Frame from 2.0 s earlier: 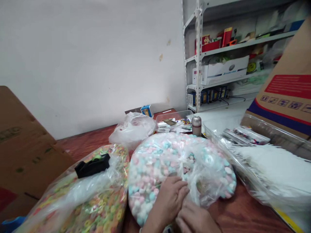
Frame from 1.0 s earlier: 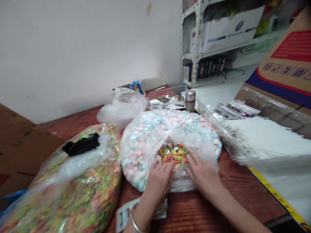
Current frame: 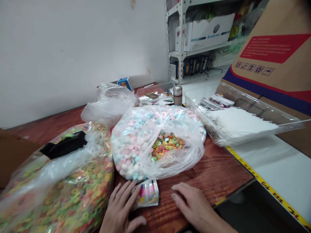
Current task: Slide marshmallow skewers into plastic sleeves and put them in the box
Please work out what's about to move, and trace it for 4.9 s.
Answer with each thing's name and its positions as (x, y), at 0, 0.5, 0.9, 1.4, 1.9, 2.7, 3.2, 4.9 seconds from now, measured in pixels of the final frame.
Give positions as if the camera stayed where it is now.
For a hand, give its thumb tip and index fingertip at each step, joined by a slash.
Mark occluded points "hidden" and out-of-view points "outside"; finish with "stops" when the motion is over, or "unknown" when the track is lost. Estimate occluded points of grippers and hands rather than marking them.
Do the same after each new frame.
small clear plastic bag of colorful candy rings: (169, 149) (170, 144) (171, 152) (164, 149) (169, 149) (170, 153) (163, 157) hidden
stack of printed plastic sleeves: (143, 194) (129, 192) stops
left hand: (142, 214)/(141, 188) (175, 167)/(173, 150) (181, 187)/(182, 175) (146, 151)/(148, 141) (147, 160)/(151, 144) (147, 164)/(147, 146) (145, 167)/(142, 149) unknown
right hand: (178, 195)/(173, 192) (185, 172)/(185, 166) (205, 160)/(204, 158) (177, 137)/(169, 134) (177, 154)/(176, 152) (188, 147)/(188, 137) (165, 156)/(161, 147) (235, 120)/(235, 117)

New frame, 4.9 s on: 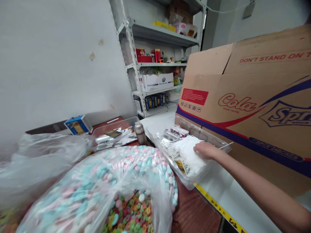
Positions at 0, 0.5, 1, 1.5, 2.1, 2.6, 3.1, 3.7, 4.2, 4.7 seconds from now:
small clear plastic bag of colorful candy rings: hidden hidden outside (133, 232) outside outside (143, 232) outside outside outside
bundle of white sticks: hidden (199, 149) (198, 152) outside (166, 207) (177, 200) (180, 197) outside outside outside
right hand: (194, 154)/(194, 150) (197, 155)/(197, 152) (194, 157)/(187, 147) outside (161, 210)/(159, 211) (171, 207)/(169, 210) (173, 203)/(169, 207) outside (154, 217)/(152, 226) (151, 212)/(147, 211)

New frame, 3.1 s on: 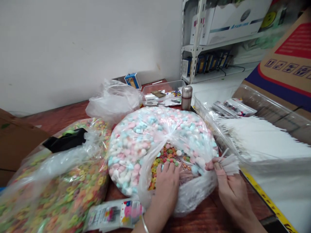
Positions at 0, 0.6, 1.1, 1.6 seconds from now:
small clear plastic bag of colorful candy rings: (179, 170) (173, 170) (171, 174) (170, 175)
bundle of white sticks: (226, 166) (200, 190) (162, 194) (128, 198)
left hand: (179, 174)/(181, 170) (179, 212)/(174, 184) unknown
right hand: (215, 167)/(208, 167) (191, 196)/(179, 197) (188, 165)/(185, 169) (188, 161)/(184, 159)

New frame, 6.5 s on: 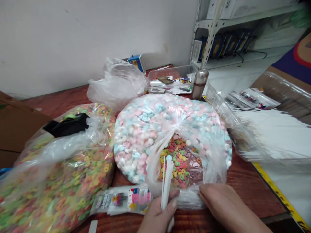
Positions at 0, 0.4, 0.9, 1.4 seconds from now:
left hand: (177, 202)/(180, 193) (175, 198)/(176, 188) (177, 202)/(181, 202) (178, 201)/(180, 193)
right hand: (201, 190)/(202, 201) (200, 192)/(198, 200) (206, 181)/(201, 186) (204, 175)/(196, 169)

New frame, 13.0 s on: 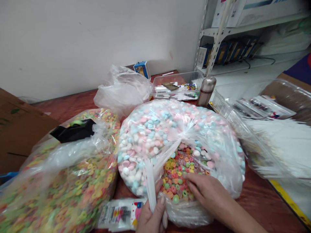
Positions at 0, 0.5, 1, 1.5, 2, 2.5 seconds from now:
bundle of white sticks: hidden hidden (151, 187) (144, 171) (137, 169) (137, 168)
right hand: (190, 184)/(187, 188) (184, 178)/(185, 182) (195, 168)/(196, 175) (180, 160)/(175, 158) (184, 170)/(178, 165) (176, 199)/(161, 183)

